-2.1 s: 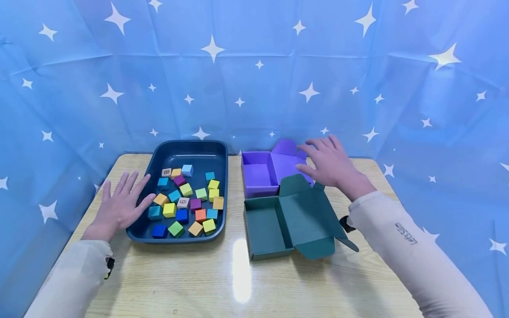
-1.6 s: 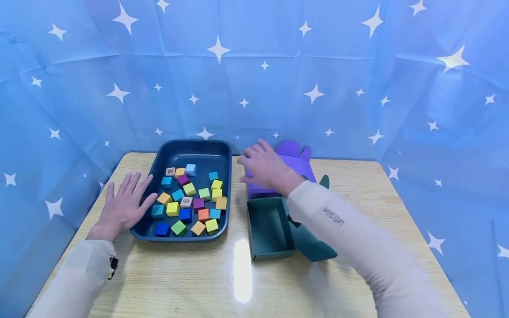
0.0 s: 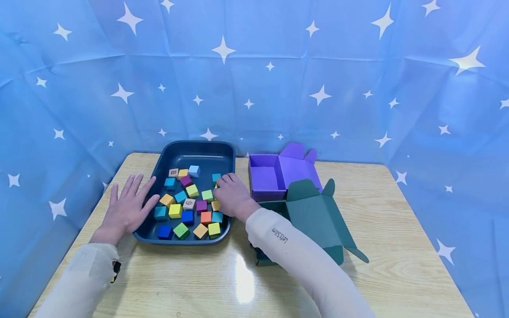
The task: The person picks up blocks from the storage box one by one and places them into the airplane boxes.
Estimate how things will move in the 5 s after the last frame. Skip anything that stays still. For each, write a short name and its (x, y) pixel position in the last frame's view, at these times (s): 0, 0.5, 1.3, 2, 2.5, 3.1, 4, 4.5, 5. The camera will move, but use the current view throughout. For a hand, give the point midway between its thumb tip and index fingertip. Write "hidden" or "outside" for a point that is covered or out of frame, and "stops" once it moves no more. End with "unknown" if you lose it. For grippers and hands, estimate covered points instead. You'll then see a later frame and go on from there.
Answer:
orange block: (216, 206) (215, 205) (214, 198) (242, 173) (255, 162) (253, 162) (252, 167) (256, 169) (257, 170)
right hand: (223, 202) (219, 207) (220, 199) (248, 175) (261, 164) (260, 163) (259, 168) (262, 169) (255, 159)

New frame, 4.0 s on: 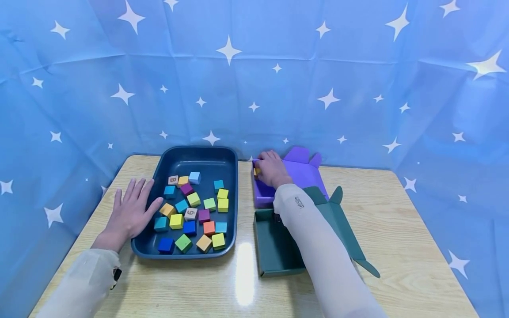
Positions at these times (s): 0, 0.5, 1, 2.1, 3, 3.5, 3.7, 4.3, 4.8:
teal block: (219, 185) (219, 185) (219, 185) (219, 185) (217, 183) (223, 170) (235, 165) (265, 156) (270, 169)
right hand: (263, 172) (266, 174) (260, 163) (221, 185) (221, 185) (226, 170) (239, 164) (269, 158) (277, 171)

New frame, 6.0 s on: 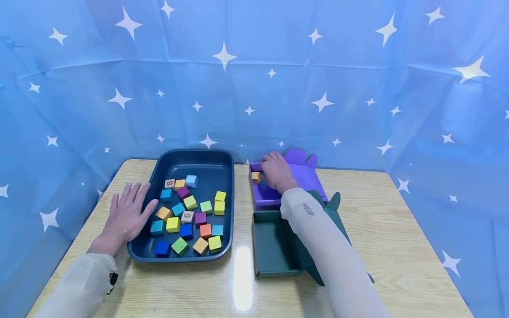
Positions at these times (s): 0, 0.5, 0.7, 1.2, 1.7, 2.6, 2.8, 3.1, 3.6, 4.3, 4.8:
yellow block: (220, 196) (220, 196) (220, 196) (220, 196) (219, 195) (219, 193) (222, 187) (235, 173) (267, 159) (273, 174) (271, 175)
right hand: (266, 174) (237, 175) (231, 183) (224, 194) (224, 195) (225, 193) (227, 186) (238, 171) (272, 159) (280, 174) (278, 176)

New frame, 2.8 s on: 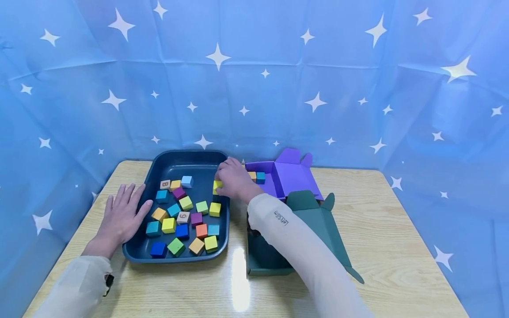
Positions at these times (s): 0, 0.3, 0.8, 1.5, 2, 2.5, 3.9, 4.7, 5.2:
yellow block: (217, 186) (230, 172) (262, 159) (268, 174) (266, 175) (266, 177) stops
yellow block: (215, 209) (215, 209) (215, 209) (215, 209) (215, 209) (215, 209) (215, 209) (214, 210) (212, 199)
right hand: (222, 186) (234, 171) (267, 158) (275, 174) (273, 175) (271, 176) (218, 206) (218, 210) (216, 199)

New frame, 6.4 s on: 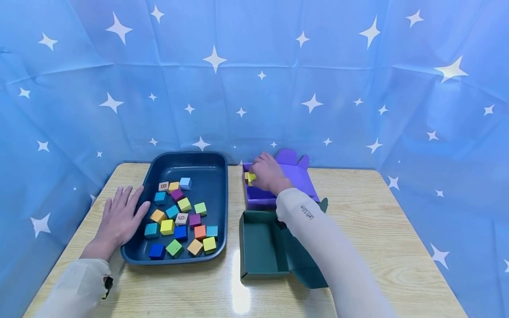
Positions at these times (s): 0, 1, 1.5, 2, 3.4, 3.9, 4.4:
light green block: (200, 209) (200, 209) (200, 209) hidden (200, 209) (199, 208) (200, 199)
right hand: (257, 179) (254, 181) (254, 180) (236, 174) (201, 208) (202, 209) (204, 200)

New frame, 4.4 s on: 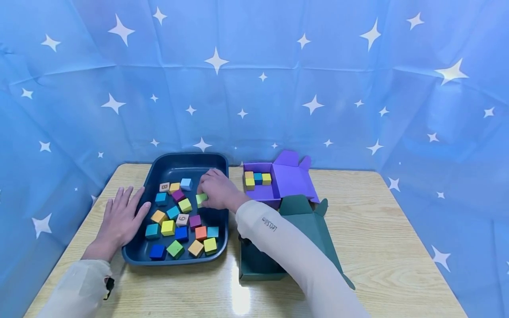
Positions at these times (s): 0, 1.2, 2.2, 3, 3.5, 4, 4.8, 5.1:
light green block: (201, 200) (261, 175) (259, 183) stops
right hand: (205, 200) (265, 176) (264, 184) (259, 179) (228, 183) (214, 218) (215, 232) (216, 232)

